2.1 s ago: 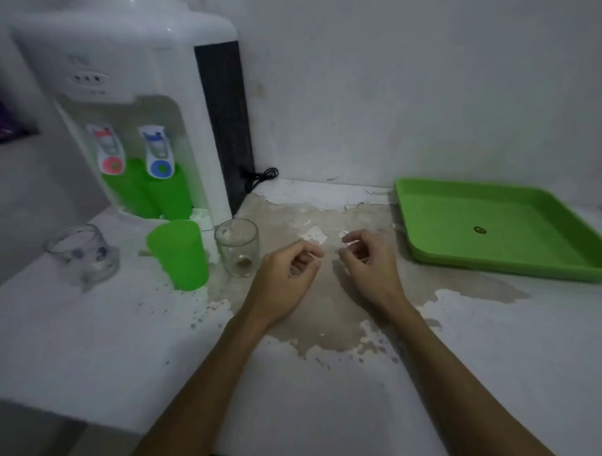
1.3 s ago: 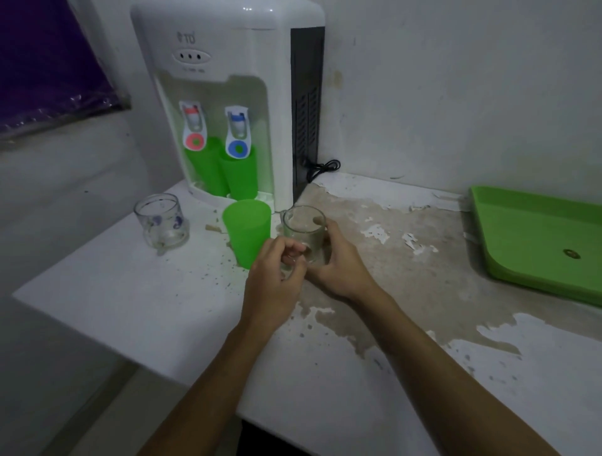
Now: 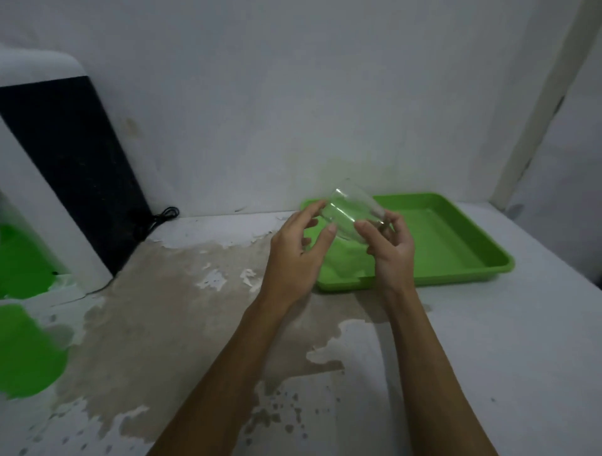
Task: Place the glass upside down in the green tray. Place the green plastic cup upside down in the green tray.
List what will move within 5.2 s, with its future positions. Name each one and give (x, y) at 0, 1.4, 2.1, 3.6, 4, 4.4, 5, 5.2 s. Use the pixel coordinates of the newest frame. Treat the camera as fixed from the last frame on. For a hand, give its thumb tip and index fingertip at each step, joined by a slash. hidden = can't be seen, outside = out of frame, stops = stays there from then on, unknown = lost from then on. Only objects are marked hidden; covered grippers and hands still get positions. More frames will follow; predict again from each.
clear glass mug: (356, 212) (348, 249) stops
green plastic cup: (24, 352) (24, 352) (30, 341) (424, 217) (386, 209) (349, 203) (338, 203) (339, 203)
left hand: (330, 224)/(325, 200) (253, 268)/(258, 266) (27, 330)/(9, 296) (362, 227)/(358, 220) (375, 246)/(358, 223) (370, 234)/(351, 224) (367, 236)/(348, 228) (368, 236)/(348, 229)
right hand: (356, 225)/(369, 213) (308, 242)/(323, 221) (113, 332)/(109, 325) (434, 198)/(447, 202) (374, 205)/(401, 181) (341, 211)/(358, 183) (331, 211)/(348, 184) (332, 212)/(350, 183)

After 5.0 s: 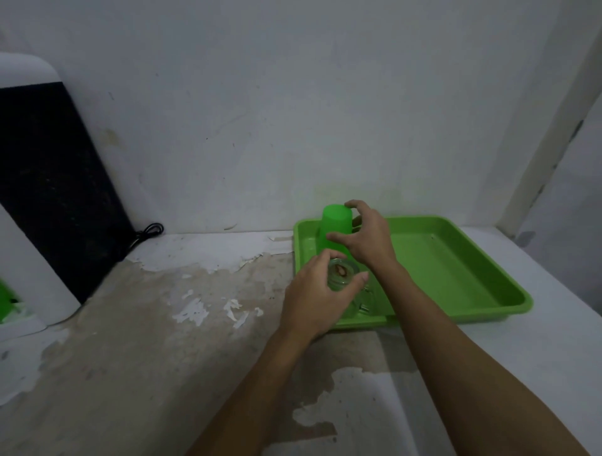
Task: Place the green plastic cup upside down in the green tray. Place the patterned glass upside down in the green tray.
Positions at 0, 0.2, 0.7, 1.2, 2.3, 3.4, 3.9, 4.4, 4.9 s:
blue-patterned glass mug: outside outside outside outside outside (270, 299) (458, 286) (456, 275) (458, 278)
left hand: (366, 272)/(344, 260) (366, 272)/(345, 261) (366, 278)/(346, 258) (241, 310)/(242, 309) outside (298, 332)/(257, 276) (366, 283)/(345, 259) (360, 290)/(336, 259) (361, 293)/(337, 258)
right hand: (326, 235)/(346, 206) (327, 237)/(348, 205) (373, 239)/(365, 225) (246, 280)/(239, 279) outside (309, 295)/(259, 302) (447, 276)/(476, 260) (435, 275)/(467, 248) (442, 276)/(479, 254)

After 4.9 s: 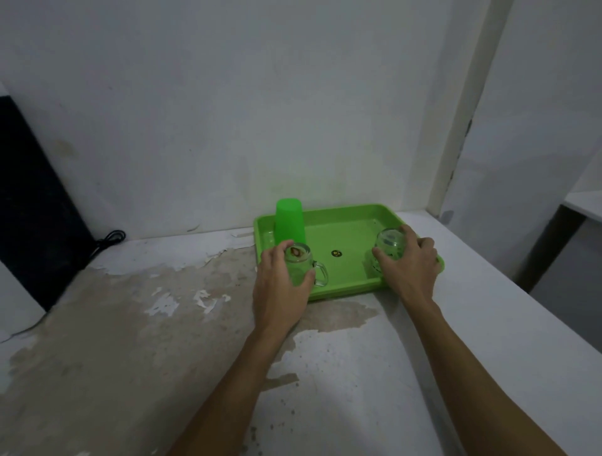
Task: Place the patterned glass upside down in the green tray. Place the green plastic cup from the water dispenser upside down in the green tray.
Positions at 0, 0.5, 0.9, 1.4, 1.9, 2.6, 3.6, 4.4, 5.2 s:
green plastic cup: outside outside outside outside outside (40, 290) (339, 210) (329, 221) (332, 213)
left hand: (312, 268)/(290, 241) (230, 269)/(231, 267) (26, 308)/(20, 305) outside outside (59, 308)/(11, 295) (267, 239)/(268, 237) (258, 250)/(258, 246) (259, 249)/(259, 247)
right hand: (377, 249)/(404, 228) (281, 248)/(283, 242) (123, 298)/(118, 298) (77, 329)/(63, 334) (78, 329)/(64, 334) (81, 300)/(81, 306) (346, 201)/(363, 197) (323, 216)/(334, 203) (287, 215)/(289, 206)

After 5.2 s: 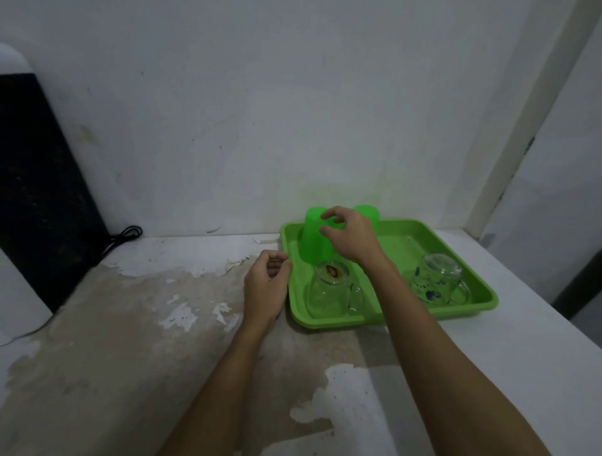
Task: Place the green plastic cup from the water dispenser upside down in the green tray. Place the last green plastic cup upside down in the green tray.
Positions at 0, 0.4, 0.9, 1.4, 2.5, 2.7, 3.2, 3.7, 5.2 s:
green plastic cup: outside outside outside outside outside outside outside (236, 226) (409, 230)
left hand: (287, 262)/(288, 260) (286, 262)/(287, 260) (285, 266)/(285, 263) (132, 286)/(132, 283) outside outside outside (264, 265)/(236, 235) (319, 238)/(319, 219)
right hand: (321, 227)/(323, 216) (319, 232)/(320, 213) (315, 229)/(312, 221) (172, 276)/(166, 283) (59, 337)/(58, 347) (62, 336)/(58, 345) (72, 322)/(64, 334) (272, 238)/(235, 244) (420, 229)/(424, 213)

